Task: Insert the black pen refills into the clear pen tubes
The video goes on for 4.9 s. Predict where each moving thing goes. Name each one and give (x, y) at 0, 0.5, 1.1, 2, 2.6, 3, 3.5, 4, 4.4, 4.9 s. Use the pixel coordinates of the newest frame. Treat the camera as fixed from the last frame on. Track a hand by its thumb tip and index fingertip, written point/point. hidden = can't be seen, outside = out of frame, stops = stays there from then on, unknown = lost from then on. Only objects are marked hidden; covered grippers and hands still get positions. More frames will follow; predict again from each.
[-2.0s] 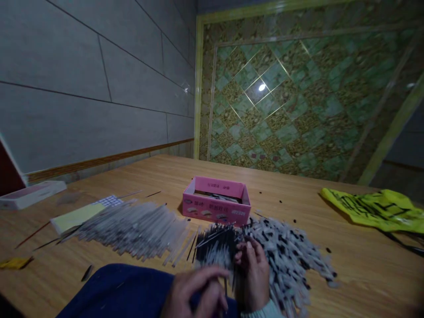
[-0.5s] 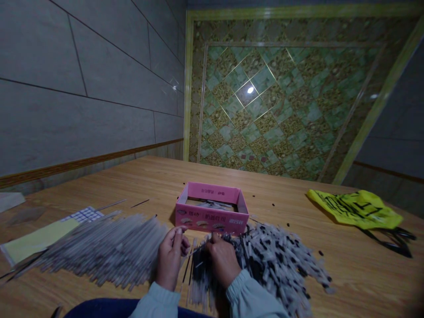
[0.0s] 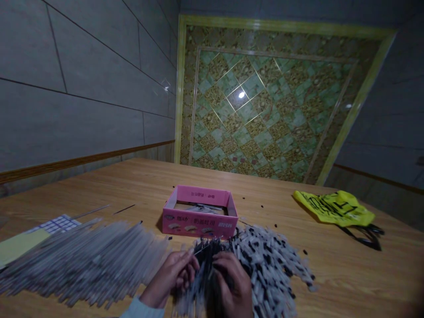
clear pen tube: hidden hidden (163, 278) (214, 271) (209, 281) (212, 281) (210, 291) (217, 287) (179, 244) (172, 243)
black pen refill: (202, 250) (201, 276) (140, 232) (165, 236) (183, 246) (192, 250) (196, 256) (206, 249) (238, 250) (240, 252)
left hand: (193, 249)/(198, 268) (207, 274)/(206, 294) (157, 237)/(159, 239) (176, 243)/(179, 247) (195, 253)/(196, 254) (200, 257)/(202, 263) (208, 263)/(211, 266) (219, 282)/(226, 277) (180, 244)/(181, 241) (172, 243)/(173, 239)
right hand: (220, 271)/(214, 268) (212, 280)/(206, 278) (178, 286)/(174, 288) (222, 257)/(219, 250) (214, 272)/(209, 266) (214, 269)/(215, 263) (219, 270)/(217, 268) (227, 262)/(225, 260) (247, 254)/(246, 252) (241, 256)/(241, 259)

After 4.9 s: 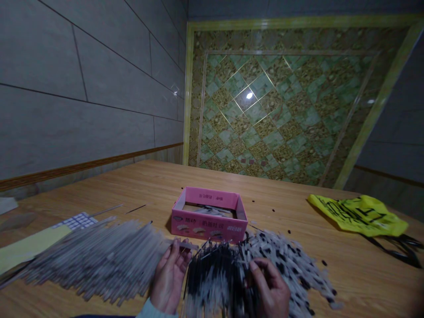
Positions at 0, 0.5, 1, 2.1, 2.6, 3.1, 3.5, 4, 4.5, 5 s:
clear pen tube: (180, 245) (183, 247) (207, 260) (197, 251) (198, 255) (200, 256) stops
black pen refill: (250, 258) (244, 263) (224, 266) hidden hidden hidden hidden hidden hidden hidden
left hand: (180, 245)/(181, 240) (192, 248)/(189, 244) (208, 260)/(205, 254) (194, 255)/(195, 249) (198, 256)/(198, 253) (200, 257)/(199, 254) (200, 255)/(200, 253) (203, 255)/(201, 253) stops
right hand: (252, 263)/(252, 266) (246, 268)/(247, 267) (234, 275)/(227, 265) (262, 272)/(256, 266) (257, 267)/(253, 262) (253, 255)/(247, 252) (248, 249)/(246, 250) (229, 269)/(227, 269) (231, 272)/(228, 264) (234, 268)/(231, 262)

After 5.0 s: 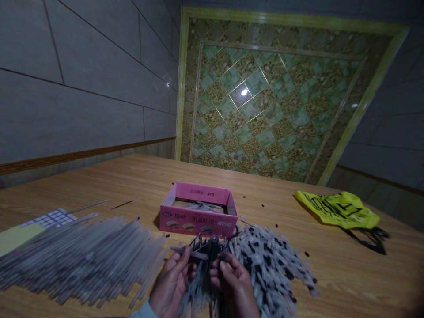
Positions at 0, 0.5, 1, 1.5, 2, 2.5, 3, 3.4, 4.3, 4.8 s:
small clear pen tip: (221, 256) (215, 259) (212, 263) (212, 264) (212, 264) (213, 265) (213, 266) (211, 267) (210, 268) (208, 269)
right hand: (222, 263)/(219, 257) (216, 267)/(216, 260) (214, 268)/(217, 262) (214, 270)/(215, 263) (215, 271)/(214, 265) (217, 269)/(215, 267) (218, 267)/(215, 275) (216, 269)/(214, 276) (215, 269)/(213, 282) (213, 271)/(211, 280)

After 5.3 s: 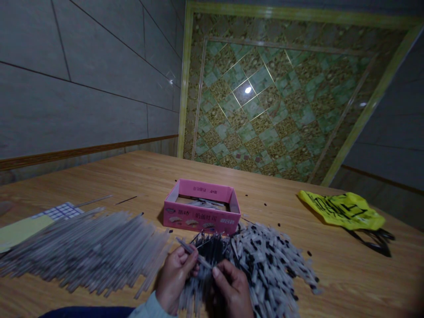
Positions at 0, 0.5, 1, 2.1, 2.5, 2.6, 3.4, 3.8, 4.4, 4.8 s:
clear pen tube: (195, 254) (198, 253) (200, 255) (192, 245) stops
small clear pen tip: (212, 269) (202, 280) hidden (213, 256) hidden hidden hidden hidden (211, 257) (212, 255)
left hand: (199, 251)/(198, 253) (200, 250)/(204, 248) (200, 249)/(204, 245) (190, 244)/(192, 241) (191, 244)/(192, 241) (191, 243)/(192, 241) (194, 244)/(196, 246) stops
right hand: (215, 268)/(217, 284) (205, 280)/(202, 295) (246, 255)/(243, 253) (227, 256)/(225, 252) unknown

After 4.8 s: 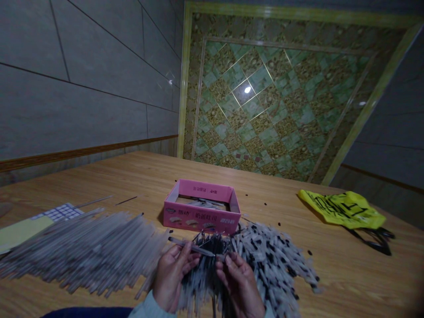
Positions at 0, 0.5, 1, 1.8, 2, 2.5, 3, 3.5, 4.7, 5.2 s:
clear pen tube: (191, 247) (195, 251) (195, 255) (225, 219) (213, 203) hidden hidden hidden hidden hidden
translucent pen cap: (222, 257) (217, 261) (215, 264) (238, 223) (226, 205) hidden hidden hidden hidden hidden
clear pen tube: hidden hidden hidden hidden hidden hidden hidden (196, 247) (178, 240) (179, 239)
black pen refill: hidden hidden hidden hidden hidden hidden hidden hidden (211, 259) (205, 265)
left hand: (193, 244)/(195, 246) (197, 247)/(197, 250) (202, 252)/(198, 254) (185, 242)/(190, 257) (188, 242)/(192, 262) (195, 304)/(202, 307) (197, 305)/(212, 310) (207, 257)/(214, 251) (181, 239)/(182, 236) (180, 242)/(181, 237)
right hand: (227, 260)/(229, 257) (220, 261)/(222, 261) (218, 262)/(218, 264) (231, 223)/(229, 219) (227, 205)/(226, 202) unknown

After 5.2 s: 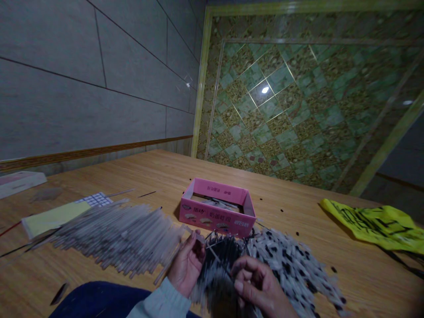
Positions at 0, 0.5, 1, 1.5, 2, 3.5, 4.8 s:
clear pen tube: (195, 235) (195, 236) (203, 240) (203, 241) stops
black pen refill: (221, 263) (221, 261) (231, 274) (233, 275) (251, 253) hidden hidden
left hand: (196, 238)/(197, 233) (197, 238)/(199, 234) (205, 242)/(206, 238) (207, 243)/(208, 239) (207, 243)/(208, 240) (206, 244)/(207, 243) (212, 243)/(212, 244)
right hand: (238, 285)/(234, 277) (238, 283)/(233, 269) (235, 282)/(238, 237) (234, 278)/(247, 236) (254, 253)/(262, 247) (266, 261)/(260, 258) (236, 261)/(235, 256)

